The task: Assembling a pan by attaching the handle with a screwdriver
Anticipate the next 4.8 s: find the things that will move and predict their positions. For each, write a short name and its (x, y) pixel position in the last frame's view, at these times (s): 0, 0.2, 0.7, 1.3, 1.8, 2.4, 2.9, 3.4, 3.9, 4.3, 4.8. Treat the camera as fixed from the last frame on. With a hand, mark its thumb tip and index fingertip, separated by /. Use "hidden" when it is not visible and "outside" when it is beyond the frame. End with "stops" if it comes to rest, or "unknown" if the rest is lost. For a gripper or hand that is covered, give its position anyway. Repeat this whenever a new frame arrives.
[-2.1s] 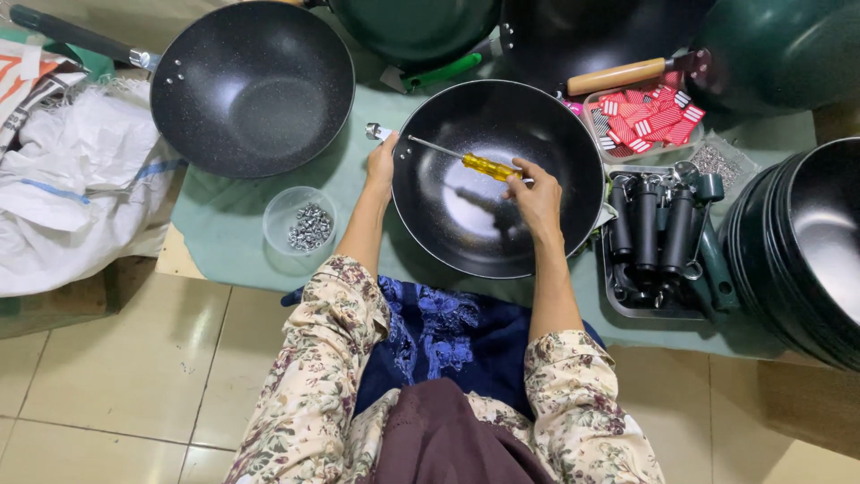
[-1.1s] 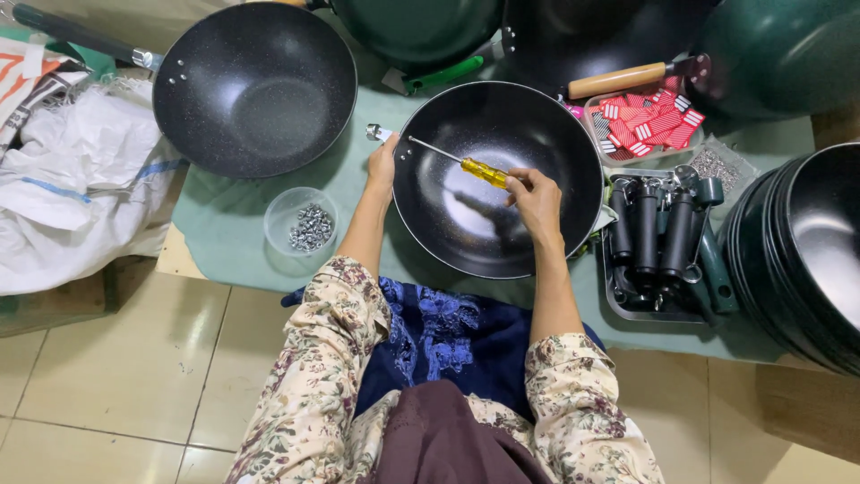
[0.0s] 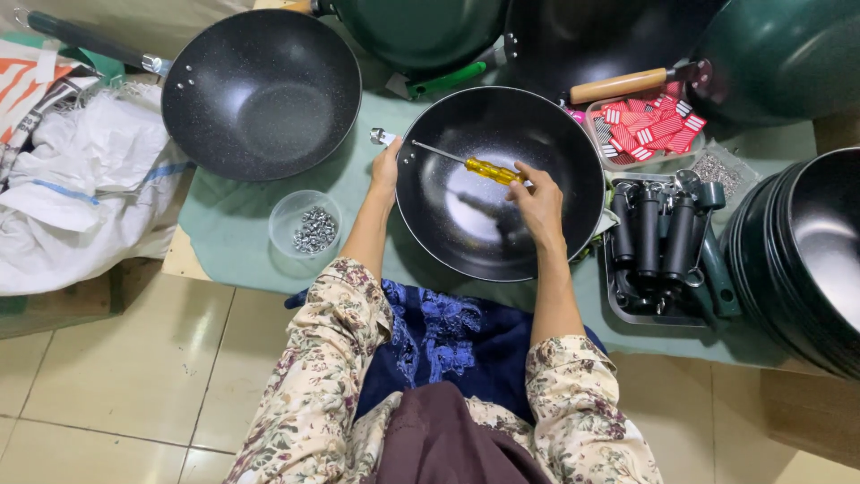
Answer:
right hand: (515, 182)/(517, 164) (515, 182)/(517, 165) (514, 181)/(515, 170) (505, 189)/(513, 172) (504, 188)/(507, 180) (509, 189)/(514, 170) (507, 190)/(511, 177) stops

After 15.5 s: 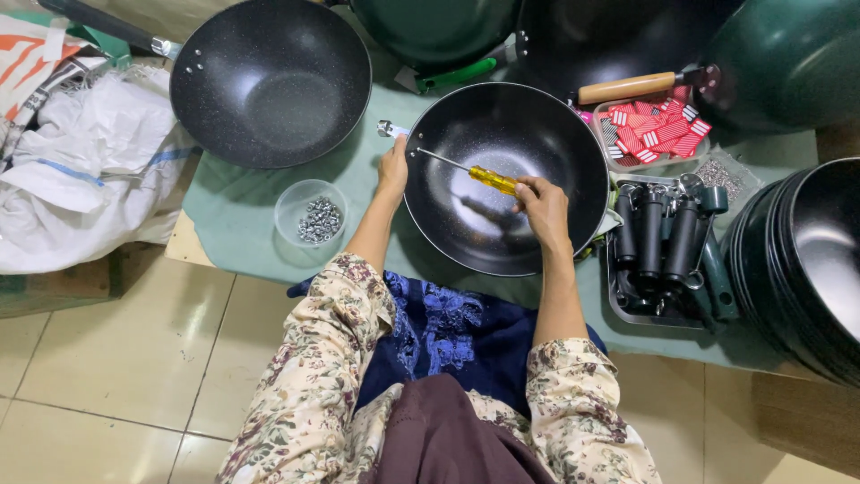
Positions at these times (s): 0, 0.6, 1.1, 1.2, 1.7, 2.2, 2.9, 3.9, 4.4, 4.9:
left hand: (402, 135)/(409, 149) (403, 134)/(411, 150) (402, 145)/(408, 153) stops

